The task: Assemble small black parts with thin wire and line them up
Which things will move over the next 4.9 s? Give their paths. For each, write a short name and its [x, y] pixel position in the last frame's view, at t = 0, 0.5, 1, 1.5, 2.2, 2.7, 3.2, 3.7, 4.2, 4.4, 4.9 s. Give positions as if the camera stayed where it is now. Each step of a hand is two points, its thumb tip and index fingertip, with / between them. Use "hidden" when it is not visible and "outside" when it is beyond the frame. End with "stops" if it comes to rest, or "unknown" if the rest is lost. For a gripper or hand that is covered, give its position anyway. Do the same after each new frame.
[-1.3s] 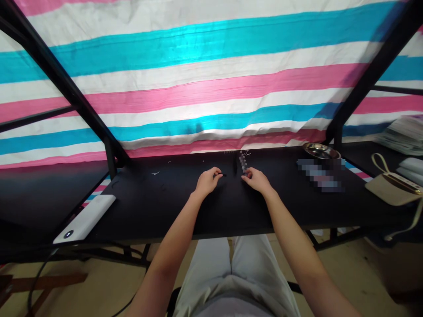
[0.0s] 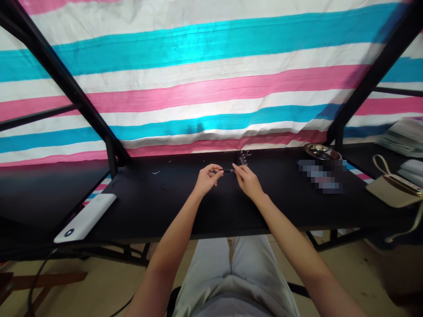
small black stem part: [223, 171] [223, 172] [222, 172] [220, 173] [188, 160] stops
small black stem part: hidden hidden hidden hidden hidden hidden hidden hidden [234, 169] [225, 169] [213, 169]
left hand: [224, 172]/[221, 170] [225, 173]/[223, 171] [225, 173]/[222, 170] [226, 174]/[224, 172] [191, 164]/[189, 163] [191, 167]/[187, 166] [212, 170]/[209, 168] [234, 175]/[238, 164] [233, 172]/[235, 169] [227, 171]/[228, 169] [217, 168]/[214, 169]
right hand: [237, 174]/[231, 164] [233, 180]/[233, 161] [231, 181]/[231, 162] [229, 184]/[226, 165] [231, 180]/[224, 167] [233, 179]/[227, 169] [250, 167]/[254, 160] [246, 173]/[250, 170] [245, 172]/[248, 171] stops

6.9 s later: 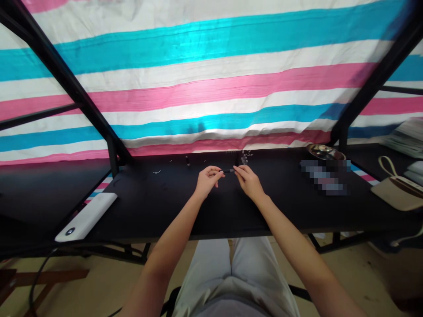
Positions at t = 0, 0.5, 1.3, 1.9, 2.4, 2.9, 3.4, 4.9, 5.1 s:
small black stem part: [222, 172] [223, 172] [223, 174] [221, 174] [203, 165] [194, 163] stops
left hand: [224, 172]/[221, 172] [226, 174]/[222, 173] [226, 175]/[222, 173] [227, 174]/[224, 171] [207, 169]/[207, 168] [198, 167]/[196, 168] [196, 164]/[193, 166] [235, 172]/[239, 160] [235, 170]/[237, 162]
right hand: [237, 173]/[232, 167] [234, 178]/[235, 160] [232, 181]/[232, 162] [228, 186]/[226, 165] [231, 184]/[224, 168] [232, 183]/[224, 169] [232, 182]/[224, 169] [245, 177]/[245, 168] [242, 177]/[244, 167]

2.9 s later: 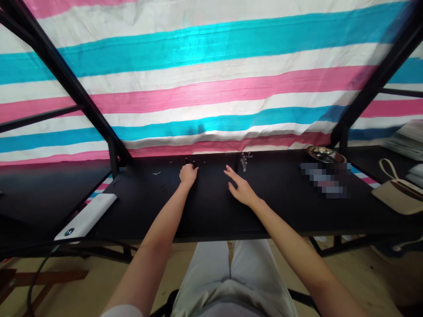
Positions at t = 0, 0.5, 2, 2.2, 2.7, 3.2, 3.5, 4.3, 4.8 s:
small black stem part: hidden hidden hidden [237, 166] [224, 171] [219, 174] [218, 172] [218, 169] [223, 174]
small gray sleeve part: hidden hidden hidden hidden hidden hidden [239, 165] [228, 174] [229, 176]
left hand: [198, 168]/[195, 170] [196, 165]/[193, 168] [234, 174]/[238, 162] [234, 172]/[236, 164] [225, 172]/[225, 170] [219, 175]/[218, 174] [219, 173]/[216, 173] [217, 169]/[215, 168] [223, 174]/[221, 173]
right hand: [231, 185]/[223, 170] [231, 184]/[224, 171] [245, 179]/[244, 169] [241, 179]/[243, 169] [237, 177]/[242, 170] [237, 177]/[242, 170] [237, 174]/[235, 167] [233, 180]/[231, 184] [233, 181]/[231, 182]

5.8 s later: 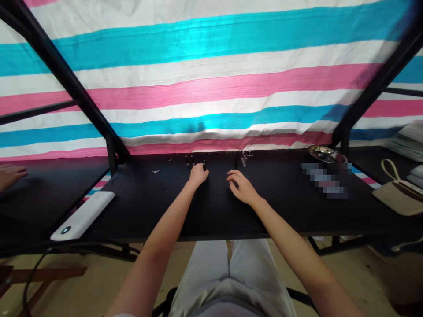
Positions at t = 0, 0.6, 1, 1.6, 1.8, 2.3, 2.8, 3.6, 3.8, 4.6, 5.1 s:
small black stem part: hidden hidden hidden hidden hidden hidden hidden hidden hidden [234, 165] [218, 166]
left hand: [206, 171]/[206, 171] [204, 163]/[202, 163] [206, 163]/[202, 162] [205, 164]/[204, 165] [205, 164]/[205, 164] [206, 163]/[203, 161] [205, 165]/[202, 162] [213, 173]/[211, 177] [230, 171]/[231, 164] [235, 167]/[234, 165] [222, 167]/[220, 166]
right hand: [232, 183]/[227, 181] [232, 182]/[227, 182] [232, 182]/[227, 181] [232, 183]/[227, 181] [231, 183]/[227, 181] [232, 183]/[227, 181] [232, 183]/[227, 181] [240, 177]/[235, 174] [241, 176]/[241, 171] [237, 172]/[242, 166] [237, 172]/[242, 165]

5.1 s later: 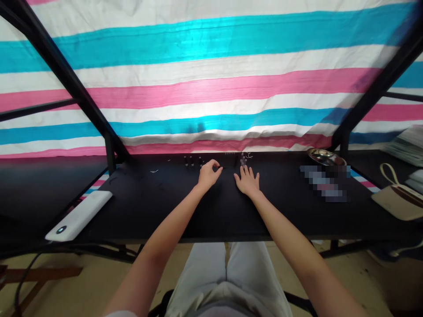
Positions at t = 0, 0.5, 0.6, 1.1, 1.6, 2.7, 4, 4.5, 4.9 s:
small gray sleeve part: hidden hidden [239, 165] [228, 172] [225, 175] [228, 172] hidden hidden hidden
left hand: [221, 169]/[219, 167] [219, 172]/[215, 173] [219, 172]/[214, 173] [218, 169]/[213, 170] [217, 170]/[214, 169] [224, 174]/[221, 173] [225, 176]/[223, 174] [218, 171]/[217, 170] [191, 163]/[193, 166]
right hand: [236, 174]/[242, 167] [237, 175]/[239, 168] [236, 175]/[236, 169] [231, 180]/[226, 180] [229, 181]/[226, 185] [237, 179]/[236, 164] [236, 181]/[233, 166] [224, 174]/[224, 173] [210, 163]/[211, 164]

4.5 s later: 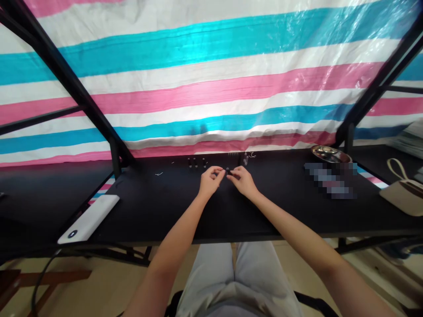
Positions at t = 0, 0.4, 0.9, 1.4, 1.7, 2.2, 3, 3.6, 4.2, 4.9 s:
small black stem part: [225, 172] [216, 161] [209, 161] stops
small black stem part: hidden hidden hidden hidden hidden [240, 161] [230, 169] [213, 171] [217, 174] [216, 170]
small gray sleeve part: hidden hidden hidden hidden hidden hidden [248, 162] [249, 163] [248, 164] [226, 170]
left hand: [223, 172]/[221, 171] [195, 164]/[198, 167] [200, 166]/[202, 168] [201, 166]/[203, 168] [227, 174]/[228, 168] [237, 168]/[239, 156] [231, 171]/[230, 169] [215, 173]/[213, 171] [219, 176]/[217, 174] [217, 170]/[213, 171]
right hand: [229, 174]/[228, 174] [214, 164]/[214, 164] [209, 166]/[209, 165] [216, 161]/[216, 160] [251, 156]/[253, 153] [247, 164]/[249, 162] [244, 164]/[246, 164] [244, 164]/[246, 164] [245, 165]/[246, 166] [228, 175]/[226, 174]

